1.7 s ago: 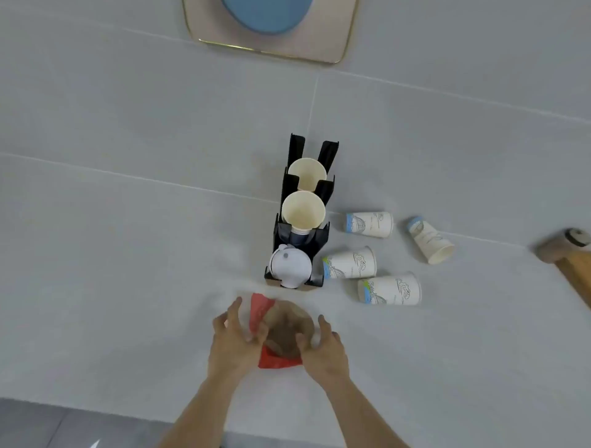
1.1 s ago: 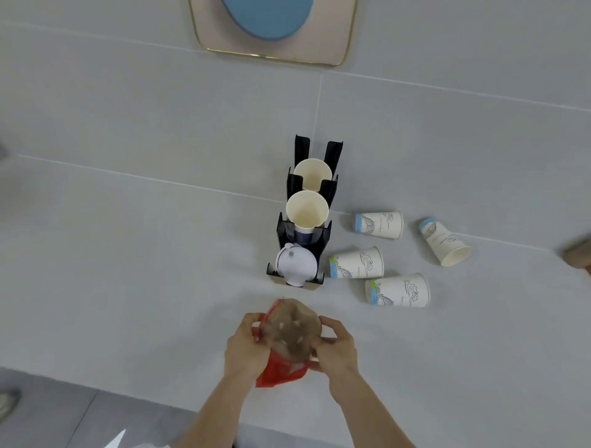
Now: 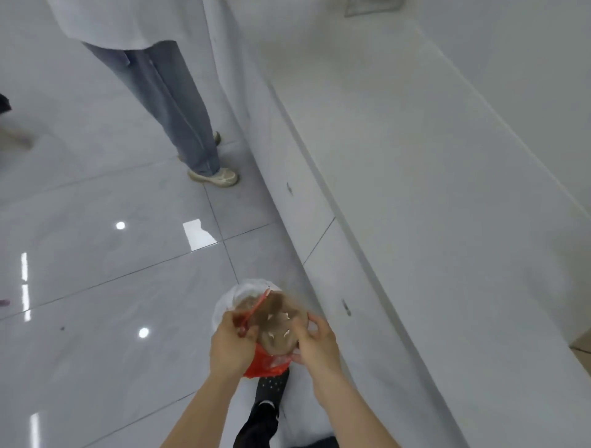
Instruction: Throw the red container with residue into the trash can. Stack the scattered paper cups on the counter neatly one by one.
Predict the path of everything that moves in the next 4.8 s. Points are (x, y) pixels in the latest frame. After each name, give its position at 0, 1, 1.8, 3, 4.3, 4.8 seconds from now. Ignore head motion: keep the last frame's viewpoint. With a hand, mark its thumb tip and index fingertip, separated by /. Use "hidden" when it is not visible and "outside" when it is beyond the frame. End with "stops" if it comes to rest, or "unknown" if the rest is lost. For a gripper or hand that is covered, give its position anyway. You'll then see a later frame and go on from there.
red container with brown residue: (272, 333) (267, 344) hidden hidden hidden hidden
left hand: (250, 329)/(247, 316) (352, 218)/(323, 163) outside outside outside outside
right hand: (293, 314)/(300, 311) (399, 248)/(437, 210) outside outside outside outside

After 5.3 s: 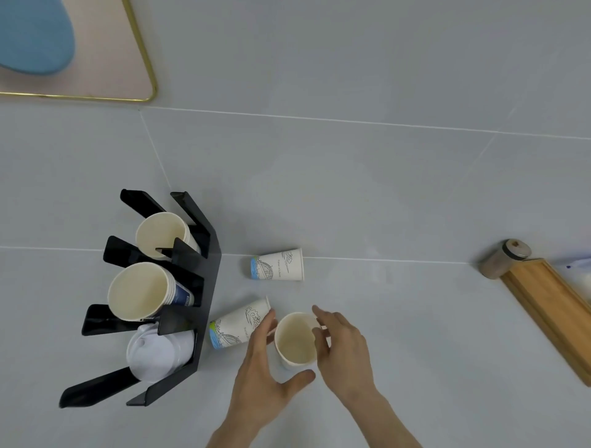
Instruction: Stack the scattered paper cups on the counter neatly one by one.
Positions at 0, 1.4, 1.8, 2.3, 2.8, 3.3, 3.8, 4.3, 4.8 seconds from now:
white printed paper cup: (295, 345) (289, 345) (293, 357) (273, 341) (273, 342) (273, 339) (273, 341) (271, 353) (272, 351)
white printed paper cup: (296, 339) (288, 342) (293, 354) (273, 339) (273, 341) (273, 340) (273, 341) stops
white printed paper cup: (239, 323) (249, 289) (272, 316) (273, 336) (273, 340) stops
white printed paper cup: (278, 266) (278, 266) (278, 266) (278, 266) (278, 266) (278, 266) (284, 265) (288, 305) (273, 340)
left hand: (316, 382)/(276, 315) (281, 317)/(246, 275) (300, 349)/(271, 299) (288, 352)/(255, 304) (251, 326)/(262, 310) (253, 326)/(262, 307) (252, 328)/(262, 310) (238, 325)/(250, 305) (248, 328)/(258, 310)
right hand: (316, 327)/(311, 305) (275, 374)/(303, 317) (270, 371)/(297, 318) (291, 361)/(294, 322) (296, 331)/(287, 321) (306, 278)/(310, 270) (307, 262)/(305, 273) (295, 308)/(313, 302) (297, 328)/(291, 306)

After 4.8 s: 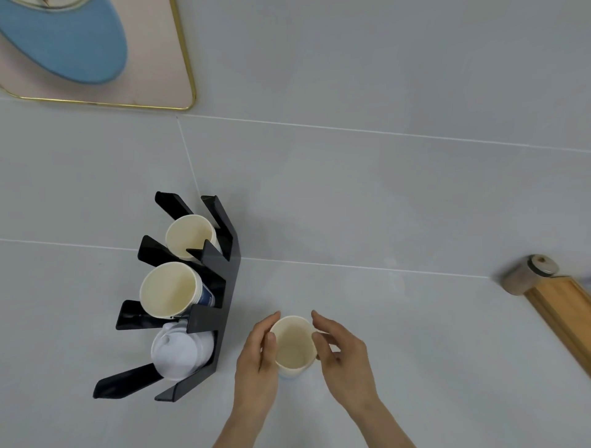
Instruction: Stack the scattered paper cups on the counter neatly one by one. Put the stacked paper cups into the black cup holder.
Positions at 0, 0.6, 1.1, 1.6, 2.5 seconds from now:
white printed paper cup: (294, 356) (293, 356) (299, 324) (209, 197) (172, 238)
white printed paper cup: (294, 350) (293, 350) (298, 308) (208, 174) (174, 228)
white printed paper cup: (294, 347) (293, 348) (298, 304) (208, 167) (174, 224)
white printed paper cup: (294, 345) (293, 345) (297, 299) (207, 156) (173, 220)
left hand: (271, 331)/(281, 314) (273, 333)/(283, 318) (264, 292)/(272, 286) (159, 129)/(171, 128) (151, 210)/(153, 206)
right hand: (318, 334)/(313, 312) (317, 338)/(310, 325) (326, 288)/(321, 285) (246, 131)/(242, 132) (203, 214)/(200, 214)

